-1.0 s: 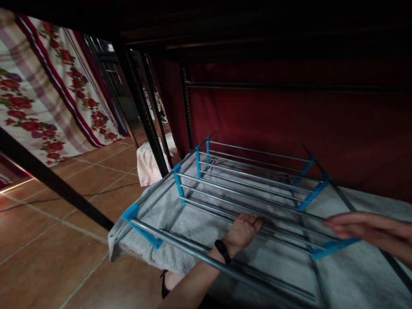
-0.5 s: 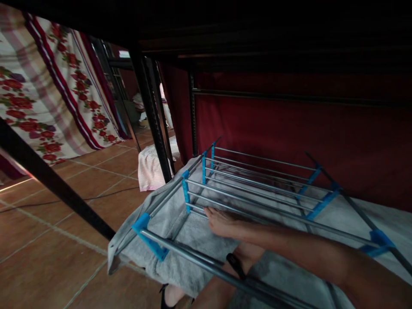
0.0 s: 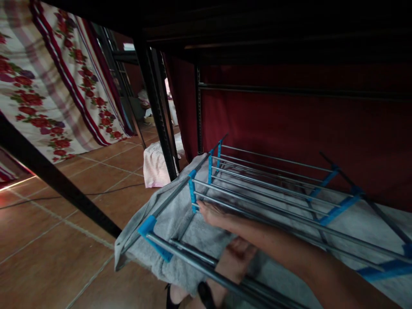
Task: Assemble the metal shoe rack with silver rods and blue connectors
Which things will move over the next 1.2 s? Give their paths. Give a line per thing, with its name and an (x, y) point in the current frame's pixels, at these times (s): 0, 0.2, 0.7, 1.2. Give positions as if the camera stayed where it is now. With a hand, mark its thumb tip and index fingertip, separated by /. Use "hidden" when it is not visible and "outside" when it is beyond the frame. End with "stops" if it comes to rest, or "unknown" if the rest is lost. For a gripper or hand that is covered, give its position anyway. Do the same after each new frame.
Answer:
left hand: (244, 250)/(251, 250) (206, 224)/(208, 224) (199, 205)/(197, 199) (193, 198)/(195, 198)

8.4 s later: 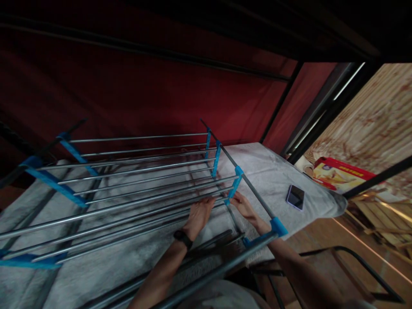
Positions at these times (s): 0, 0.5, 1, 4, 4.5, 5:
metal shoe rack with silver rods and blue connectors: (154, 197) (157, 196) (156, 195) (156, 202) (159, 208) (156, 208)
left hand: (213, 206)/(217, 201) (214, 205)/(219, 198) (213, 204)/(218, 198) (212, 210)/(218, 207) (183, 238)/(188, 226) (15, 272)/outside

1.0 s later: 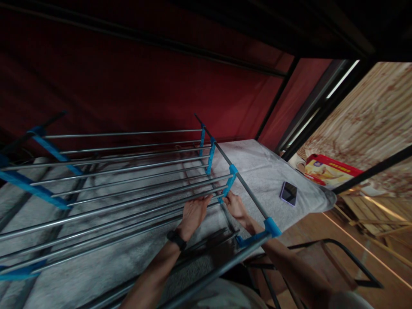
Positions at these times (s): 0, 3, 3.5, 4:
metal shoe rack with silver rods and blue connectors: (147, 196) (147, 202) (151, 209) (147, 209)
left hand: (208, 203)/(213, 196) (207, 209)/(213, 205) (176, 238)/(182, 226) outside

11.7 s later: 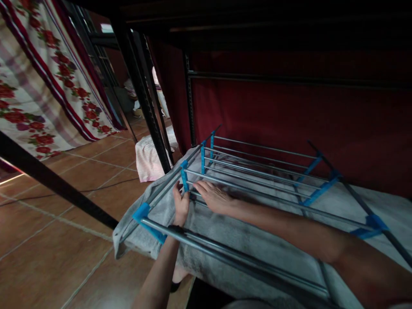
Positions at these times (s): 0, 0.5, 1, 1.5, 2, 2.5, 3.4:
metal shoe rack with silver rods and blue connectors: (252, 197) (240, 196) (248, 193) stops
left hand: (187, 192)/(181, 184) (223, 215)/(225, 213) (286, 240)/(296, 238) (298, 239)/(302, 239) (300, 241)/(312, 242) (307, 243)/(312, 245) (305, 243)/(309, 243)
right hand: (204, 196)/(193, 187) (313, 199)/(302, 200) (355, 264)/(345, 254) (318, 252)/(313, 241) (319, 254)/(312, 242) unknown

